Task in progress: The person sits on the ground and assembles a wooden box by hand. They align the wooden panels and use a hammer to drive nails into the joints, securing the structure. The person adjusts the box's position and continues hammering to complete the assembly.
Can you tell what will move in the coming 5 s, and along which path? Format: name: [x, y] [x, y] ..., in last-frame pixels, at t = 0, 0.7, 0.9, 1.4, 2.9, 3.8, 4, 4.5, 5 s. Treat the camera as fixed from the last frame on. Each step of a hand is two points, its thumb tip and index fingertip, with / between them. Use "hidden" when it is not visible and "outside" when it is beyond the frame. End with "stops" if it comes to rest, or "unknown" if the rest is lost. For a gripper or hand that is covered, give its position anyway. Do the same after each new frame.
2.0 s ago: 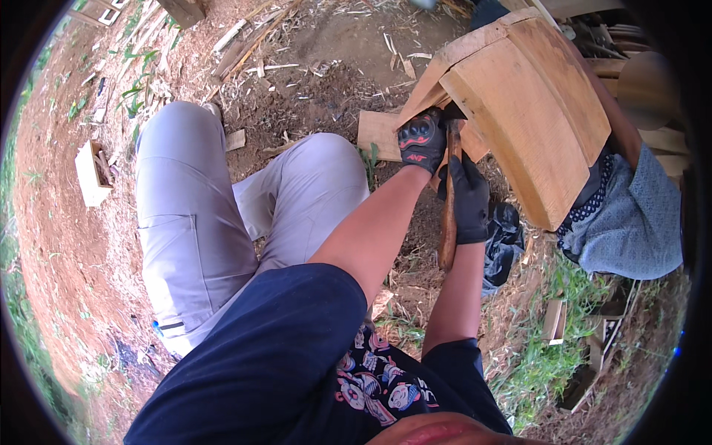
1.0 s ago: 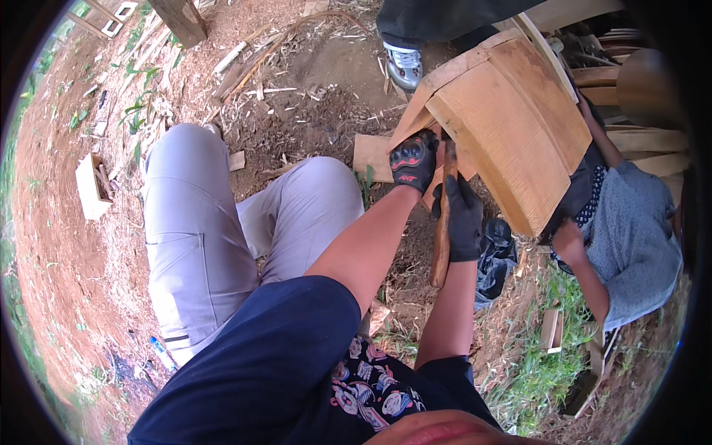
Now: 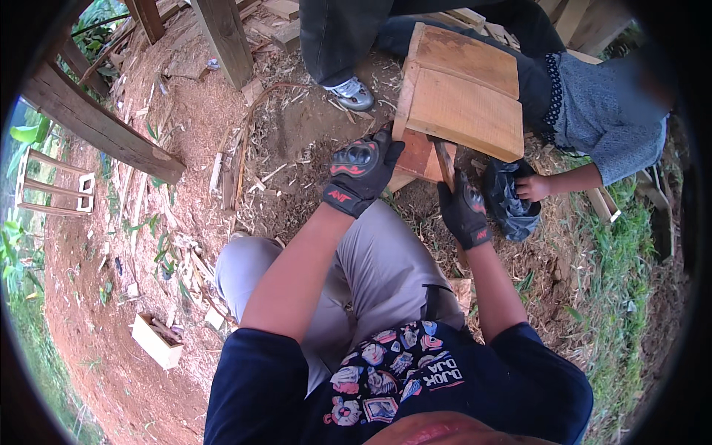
wooden-handled hammer: [451, 184] [434, 163] [429, 162] [434, 158] [438, 170] [446, 195] [444, 202] [440, 233] [447, 219]
right hand: [442, 187]/[454, 173] [426, 169]/[438, 162] [427, 171]/[437, 165] [426, 166]/[436, 162] [432, 179]/[441, 178] [437, 197]/[448, 195] [432, 212]/[439, 211] [432, 251]/[439, 252] [441, 239]/[443, 236]

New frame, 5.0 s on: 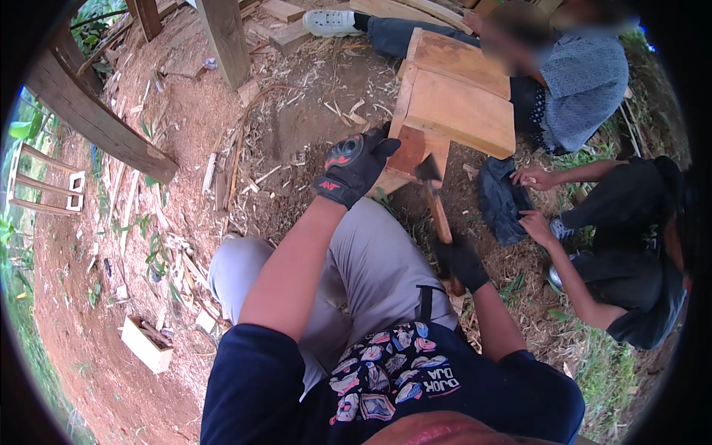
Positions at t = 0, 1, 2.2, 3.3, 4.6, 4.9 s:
wooden-handled hammer: [441, 220] [436, 204] [420, 187] [420, 183] [428, 177] [424, 177]
left hand: [393, 143]/[389, 126] [411, 160]/[402, 152] [399, 158]/[399, 150] stops
right hand: [435, 240]/[436, 237] [429, 218]/[431, 222] [415, 195]/[418, 194] [418, 187]/[421, 192] [430, 174]/[421, 183] [424, 180]/[419, 191]

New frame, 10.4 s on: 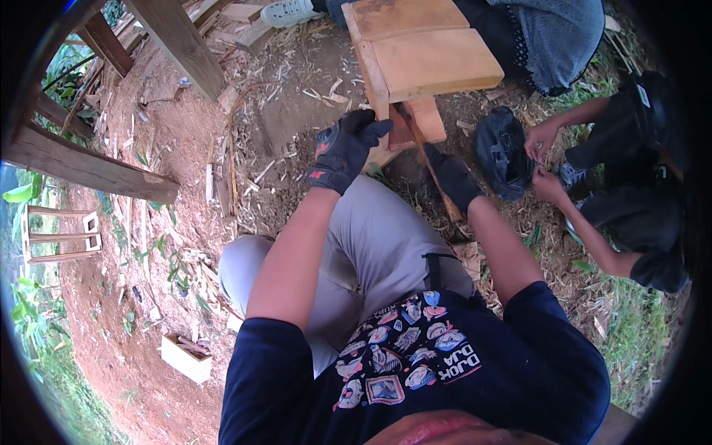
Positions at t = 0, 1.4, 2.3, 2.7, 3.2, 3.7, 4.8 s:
wooden box assembly: [416, 65] [407, 70] [416, 74] [377, 97] [323, 122] [311, 142] [394, 36]
wooden-handled hammer: [427, 158] [455, 202] [457, 216] [456, 215] [470, 223] stops
left hand: [387, 127]/[376, 122] [366, 119]/[364, 117] [398, 82]/[406, 21] [330, 122]/[322, 60] [283, 163]/[244, 119] [226, 151]/[243, 143] [259, 132]/[292, 126]
right hand: [427, 147]/[427, 168] [457, 225]/[466, 227] [460, 234]/[467, 229] [455, 234]/[466, 226] [395, 107]/[410, 102] [386, 118]/[402, 105] outside

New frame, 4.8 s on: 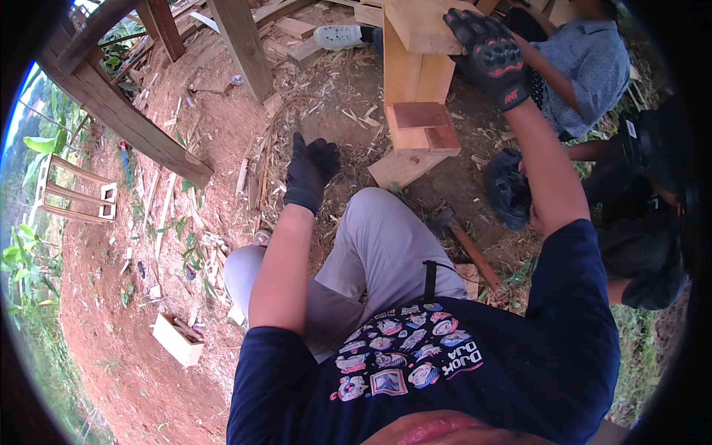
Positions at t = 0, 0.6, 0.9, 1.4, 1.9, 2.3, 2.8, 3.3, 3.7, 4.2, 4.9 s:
wooden box assembly: [421, 72] [415, 99] [420, 95] [422, 111] [418, 117] [420, 118] [421, 117] [423, 119] [422, 119] [424, 118] [426, 112]
left hand: [296, 136]/[323, 137] [312, 132]/[326, 135] [394, 55]/[364, 36] [425, 58]/[390, 46] [410, 54]/[374, 44] [413, 55]/[377, 49] [414, 55]/[378, 48] [414, 55]/[378, 46] [414, 55]/[378, 46] [420, 58]/[383, 48] [401, 64]/[373, 53]
right hand: [455, 41]/[448, 15] [457, 105]/[445, 79] [451, 94]/[436, 71] [448, 133]/[441, 103] [509, 195]/[514, 185] [479, 200]/[477, 188] [500, 177]/[502, 179] [503, 189]/[504, 187] [503, 186]/[504, 189] [503, 190]/[503, 186] [507, 184]/[510, 180]

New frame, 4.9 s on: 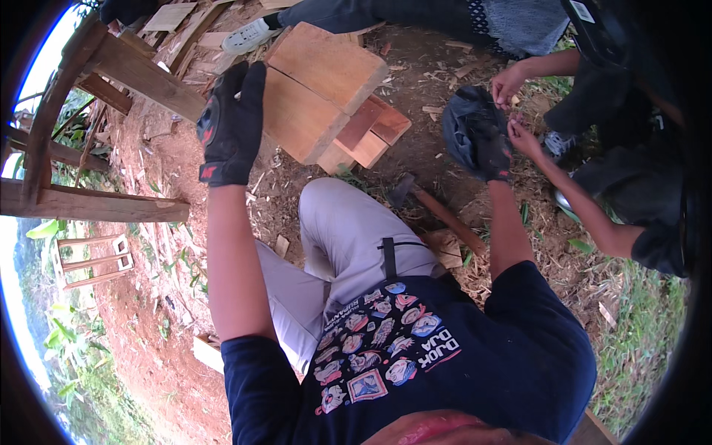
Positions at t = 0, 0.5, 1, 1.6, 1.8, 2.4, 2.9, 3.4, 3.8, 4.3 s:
wooden-handled hammer: [439, 211] [439, 211] [432, 207] [425, 203] [432, 202] [429, 206] [431, 207] [431, 208] [430, 208] [442, 188]
left hand: [259, 71]/[242, 67] [384, 225]/[387, 194] [394, 235]/[400, 215] [327, 171]/[326, 167] [345, 146]/[341, 143] [339, 134]/[340, 130] [339, 135]/[343, 128] [344, 132]/[346, 127] [343, 131]/[346, 125] [360, 126]/[344, 124]
right hand: [478, 130]/[482, 123] [446, 171]/[442, 157] [412, 228]/[402, 207] [430, 223]/[441, 195] [429, 225]/[448, 200] [430, 220]/[440, 207] [428, 222]/[440, 207] [430, 222]/[441, 208] [431, 222]/[440, 205] [441, 202]/[448, 185]

